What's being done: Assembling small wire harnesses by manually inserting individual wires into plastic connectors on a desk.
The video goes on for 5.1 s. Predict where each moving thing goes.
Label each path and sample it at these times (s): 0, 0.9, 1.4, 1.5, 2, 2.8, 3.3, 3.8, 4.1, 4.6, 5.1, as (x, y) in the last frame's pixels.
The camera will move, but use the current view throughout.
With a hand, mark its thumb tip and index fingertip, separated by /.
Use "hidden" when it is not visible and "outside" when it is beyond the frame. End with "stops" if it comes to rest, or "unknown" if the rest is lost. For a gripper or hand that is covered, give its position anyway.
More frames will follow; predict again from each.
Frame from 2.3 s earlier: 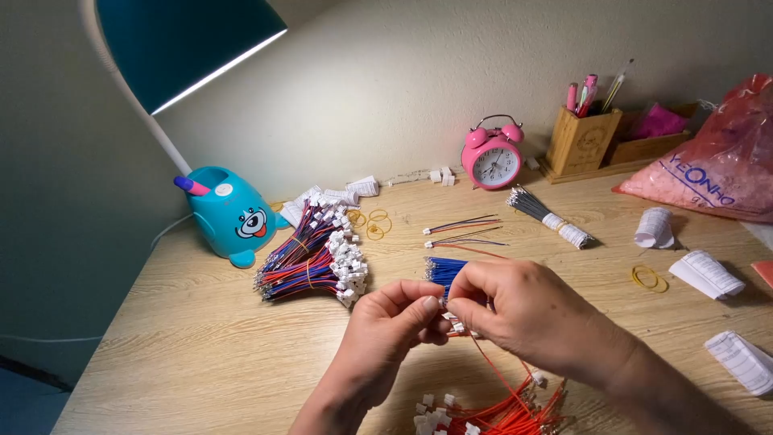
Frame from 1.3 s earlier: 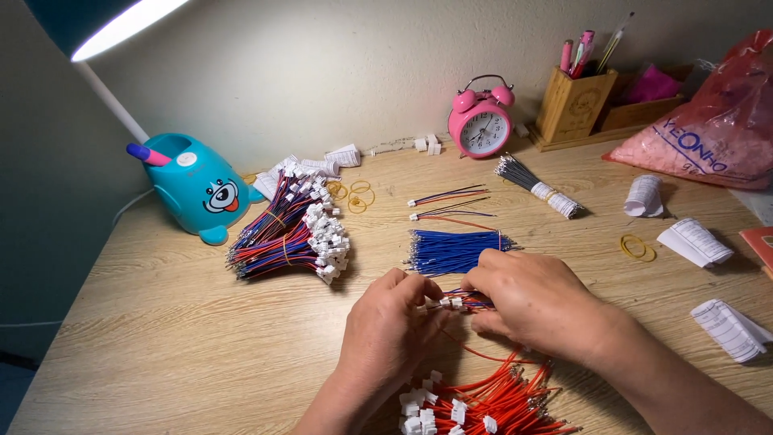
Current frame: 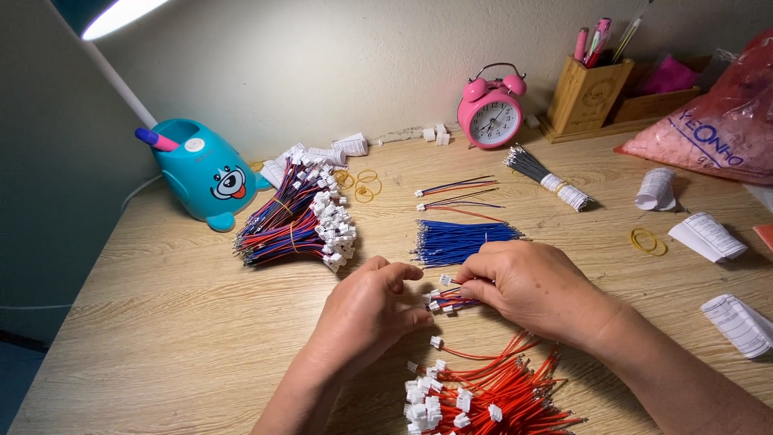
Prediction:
small bunch of red and blue harnesses: (459, 302) (459, 302) (459, 302) (459, 302) (459, 302) (459, 302) (459, 302) (459, 302) (483, 279) (486, 300) (468, 320)
pile of red wires with white connectors: (483, 395) (483, 395) (502, 412) (502, 413) (532, 430) outside (485, 404) stops
red wire with white connector: hidden hidden hidden hidden hidden (572, 394) (481, 310) (419, 326) hidden hidden hidden
left hand: (430, 322)/(419, 280) (432, 353)/(442, 347) (441, 382)/(465, 392) (438, 378)/(472, 397) (510, 425)/(507, 412) (442, 425)/(452, 403) (463, 257)/(473, 237) (430, 266)/(453, 262) (476, 297)/(476, 287) (457, 312)/(455, 319) (443, 304)/(456, 292)
right hand: (460, 290)/(465, 289) (501, 330)/(487, 326) (515, 324)/(504, 323) (511, 321)/(503, 321) (512, 307)/(500, 306) (618, 394)/(606, 381) (482, 274)/(473, 251) (479, 253)/(469, 256) (482, 282)/(466, 273) (499, 312)/(522, 311) (450, 273)/(454, 270)

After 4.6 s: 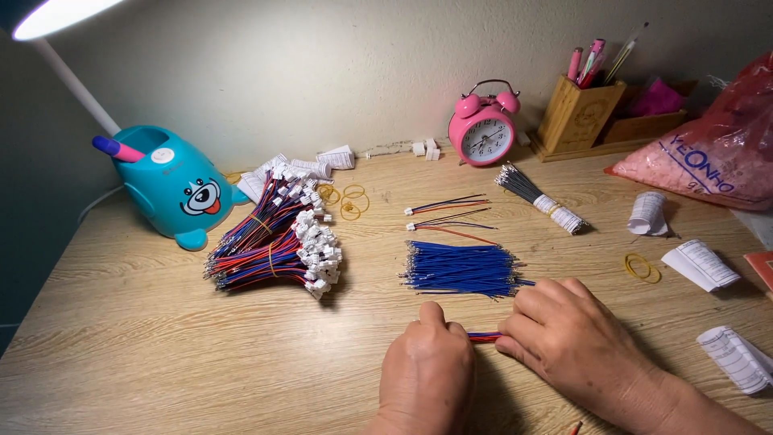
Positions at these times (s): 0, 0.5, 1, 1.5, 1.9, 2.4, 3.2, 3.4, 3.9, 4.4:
small bunch of red and blue harnesses: (486, 338) (472, 369) stops
red wire with white connector: hidden hidden hidden (467, 281) (451, 278) (447, 278) (450, 284) (453, 285) (454, 287) (447, 284)
single blue wire: hidden hidden hidden (463, 246) (451, 267) (447, 271) (451, 279) (454, 281) (454, 283) (446, 280)
left hand: (447, 339)/(446, 346) (438, 340)/(451, 326) (404, 297)/(407, 303) (417, 256)/(426, 238) (419, 267)/(423, 259) (427, 274)/(432, 262) (431, 278)/(436, 266) stops
right hand: (494, 343)/(518, 342) (441, 298)/(446, 295) (454, 279)/(453, 283) (475, 256)/(464, 255) (459, 271)/(461, 277) (456, 272)/(462, 282) (467, 282)/(471, 291) (471, 282)/(476, 292) (473, 285)/(478, 295) (455, 283)/(458, 295)

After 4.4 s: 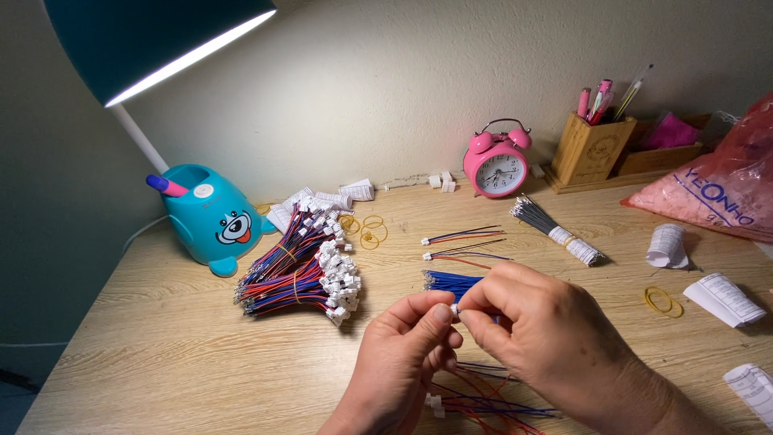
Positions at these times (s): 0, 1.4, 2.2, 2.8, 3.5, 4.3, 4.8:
red wire with white connector: (459, 314) (480, 392) (480, 395) hidden hidden hidden hidden
single blue wire: (460, 311) (486, 395) hidden hidden hidden hidden hidden
red wire with white connector: hidden hidden hidden outside (462, 326) (467, 335) (470, 338)
single blue wire: hidden (492, 260) (483, 295) (484, 300) (465, 324) stops
left hand: (447, 312)/(450, 300) (429, 371)/(427, 373) outside outside (441, 329)/(452, 310) (444, 331)/(453, 315) (450, 335)/(459, 314)
right hand: (468, 313)/(471, 325) (492, 259)/(489, 257) (493, 301)/(488, 294) (495, 315)/(489, 306) (472, 325)/(475, 326) (483, 329)/(484, 337) (481, 327)/(486, 336)

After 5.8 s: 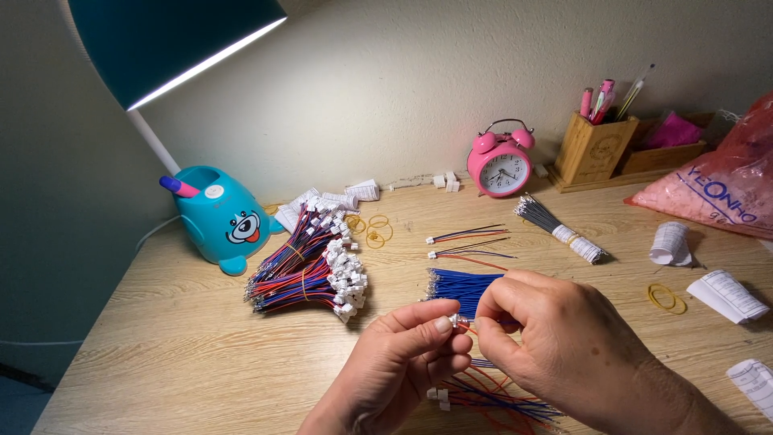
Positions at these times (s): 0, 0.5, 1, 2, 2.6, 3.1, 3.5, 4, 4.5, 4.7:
red wire with white connector: (471, 330) (468, 326) (462, 322) (464, 310) (460, 322) (463, 323) (457, 323) (458, 319) (456, 317) (480, 335)
single blue wire: (472, 320) (471, 321) (464, 318) (502, 314) (467, 318) (468, 320) (462, 320) (463, 317) (458, 314) (473, 319)
left hand: (450, 325)/(457, 308) (451, 324)/(454, 306) (448, 322)/(449, 305) (414, 296)/(415, 284) (439, 315)/(444, 305) (443, 319)/(447, 307) (443, 318)/(444, 305) (446, 318)/(445, 303) (446, 319)/(446, 306) (440, 310)/(445, 291)
right hand: (484, 321)/(494, 330) (483, 325)/(491, 332) (480, 320)/(484, 329) (502, 312)/(509, 326) (476, 321)/(484, 331) (479, 328)/(489, 331) (474, 321)/(483, 332) (479, 318)/(484, 328) (469, 320)/(474, 330) (450, 363)/(450, 295)

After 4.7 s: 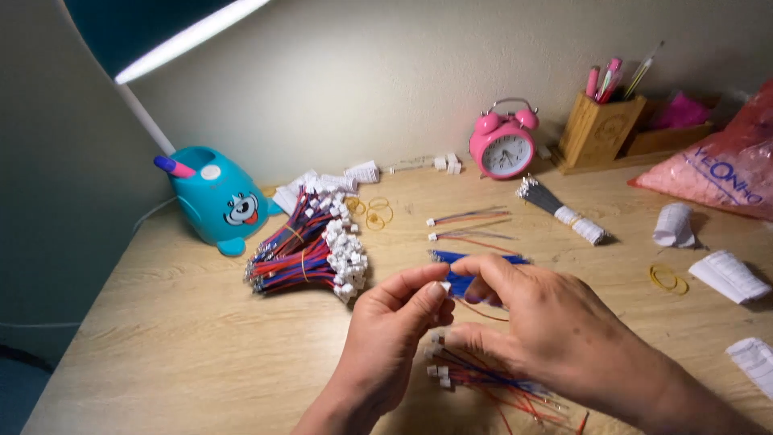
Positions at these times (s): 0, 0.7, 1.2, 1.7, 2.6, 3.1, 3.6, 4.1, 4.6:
red wire with white connector: (481, 313) (476, 370) hidden hidden hidden hidden hidden hidden hidden
single blue wire: (473, 297) (482, 366) hidden hidden hidden hidden hidden hidden hidden
red wire with white connector: hidden hidden hidden hidden (514, 297) (478, 236) (474, 260) (466, 276) (465, 279)
single blue wire: hidden hidden hidden hidden (493, 226) (551, 200) (468, 258) (467, 274) (468, 281)
left hand: (441, 289)/(446, 271) (465, 377)/(467, 354) outside outside (451, 328)/(453, 315) (428, 262)/(423, 250) (437, 270)/(443, 252) (445, 271)/(450, 266) (448, 276)/(452, 266)
right hand: (451, 341)/(451, 275) (484, 307)/(481, 299) (463, 278)/(473, 279) (467, 270)/(475, 275) (500, 234)/(493, 229) (568, 210)/(554, 200) (472, 264)/(477, 271) (469, 278)/(471, 285) (477, 289)/(475, 292)

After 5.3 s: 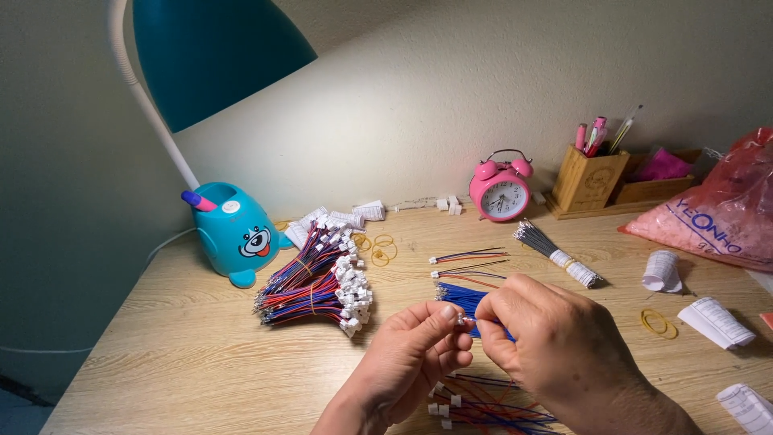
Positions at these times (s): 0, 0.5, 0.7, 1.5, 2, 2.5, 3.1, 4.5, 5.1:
red wire with white connector: (471, 323) (479, 327) (484, 339) (474, 339) (475, 346) (483, 355) (493, 394) hidden hidden
left hand: (456, 311)/(458, 322) (457, 313)/(460, 318) (461, 319)/(466, 325) (460, 317)/(462, 325) (464, 311)/(470, 325) (447, 309)/(451, 318) (447, 362)/(447, 361) outside outside
right hand: (488, 319)/(492, 326) (498, 315)/(498, 319) (497, 322)/(501, 325) (493, 327)/(498, 334) (488, 330)/(494, 331) (482, 333)/(481, 310) (471, 327)/(480, 328) (531, 264)/(538, 267) (546, 280)/(539, 265)

